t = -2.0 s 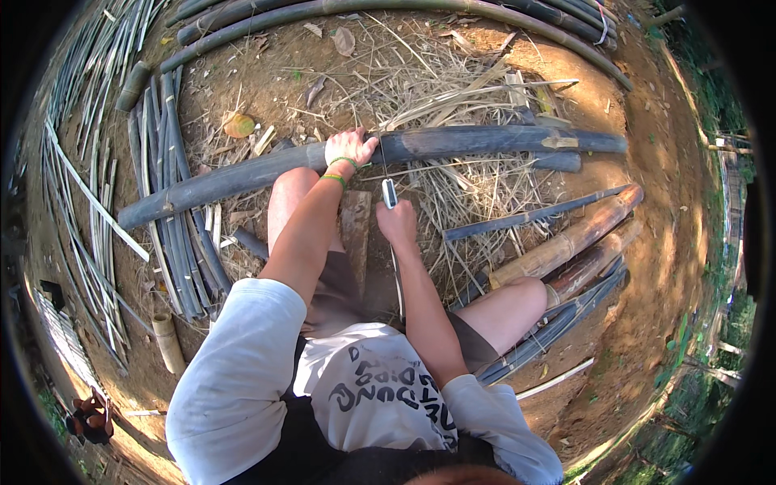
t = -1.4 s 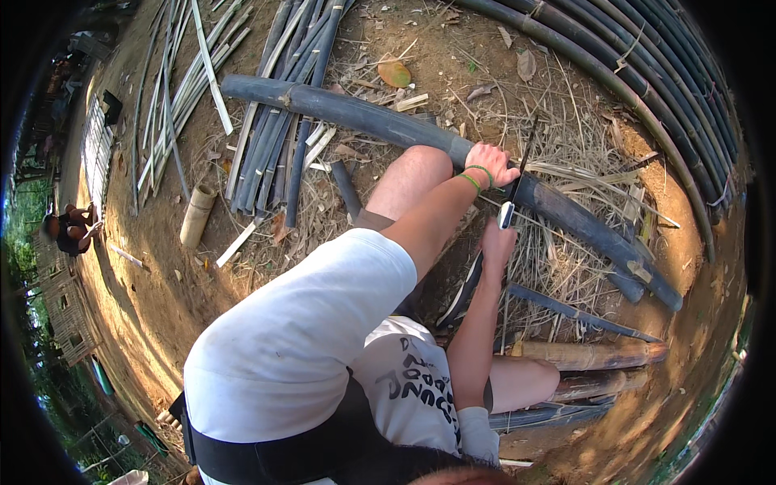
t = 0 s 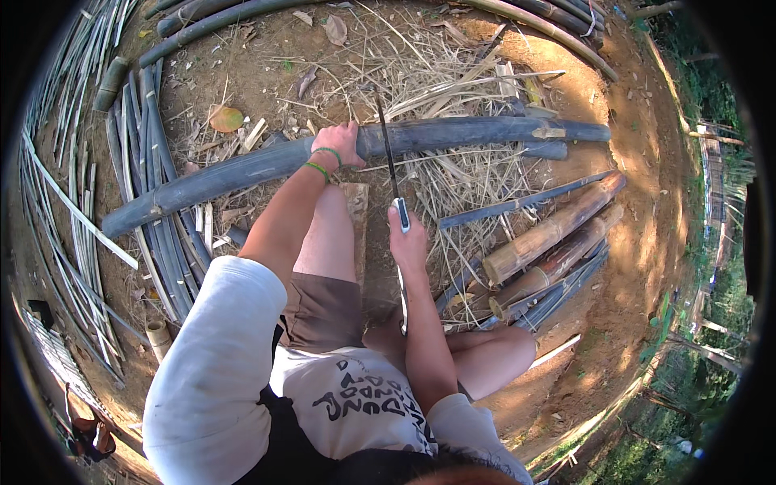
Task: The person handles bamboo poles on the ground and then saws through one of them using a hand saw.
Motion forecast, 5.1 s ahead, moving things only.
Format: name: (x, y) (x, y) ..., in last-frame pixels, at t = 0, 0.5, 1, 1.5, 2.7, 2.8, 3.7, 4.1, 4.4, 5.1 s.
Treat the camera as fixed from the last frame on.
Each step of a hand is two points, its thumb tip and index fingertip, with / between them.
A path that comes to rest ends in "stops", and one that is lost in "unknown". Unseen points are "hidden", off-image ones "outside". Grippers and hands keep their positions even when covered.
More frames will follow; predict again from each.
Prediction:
hand saw with black and white handle: (400, 211) (393, 205) (390, 175) (389, 164) (389, 180) (390, 165) (389, 178) (391, 175) (390, 189) (393, 223)
right hand: (394, 208)/(399, 223) (384, 200)/(391, 216) (381, 179)/(388, 197) (382, 171)/(387, 192) (382, 186)/(390, 209) (380, 174)/(387, 197) (381, 185)/(387, 206) (382, 185)/(388, 206) (383, 191)/(387, 211) (382, 212)/(389, 233)

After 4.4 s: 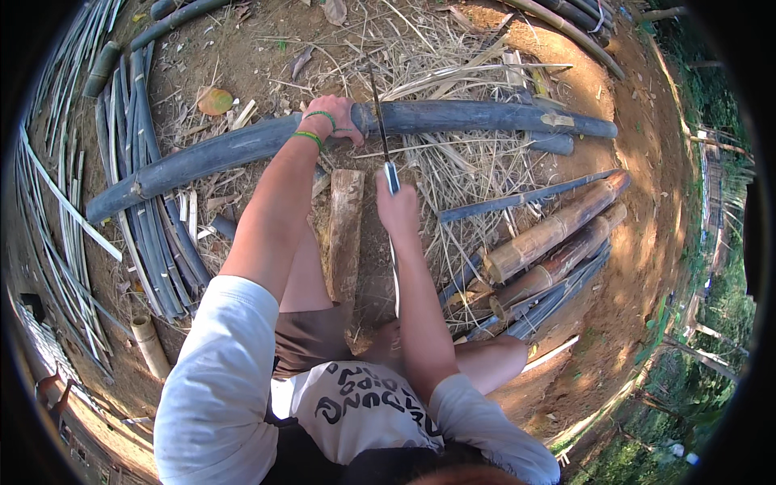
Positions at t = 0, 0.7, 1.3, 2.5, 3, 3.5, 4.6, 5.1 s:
hand saw with black and white handle: (390, 176) (392, 213) (391, 155) (390, 156) (387, 138) (388, 160) (408, 177) (404, 171)
right hand: (383, 178)/(386, 200) (381, 200)/(388, 224) (382, 165)/(386, 188) (382, 162)/(389, 186) (374, 140)/(383, 163) (378, 158)/(387, 181) (395, 178)/(402, 204) (389, 171)/(396, 186)

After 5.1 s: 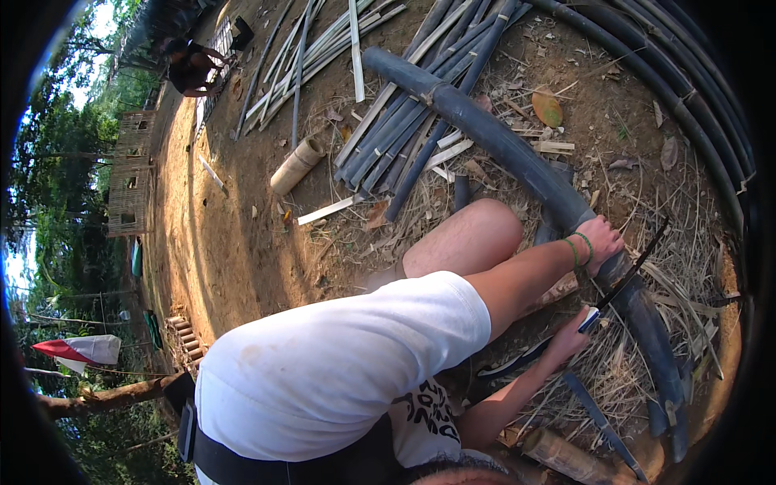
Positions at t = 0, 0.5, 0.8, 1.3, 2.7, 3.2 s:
hand saw with black and white handle: (590, 318) (588, 317) (588, 315) (590, 313) (567, 333) (552, 353)
right hand: (585, 306)/(573, 319) (588, 308)/(575, 312) (588, 306)/(573, 313) (591, 305)/(571, 314) (574, 320)/(557, 331) (561, 335)/(548, 344)

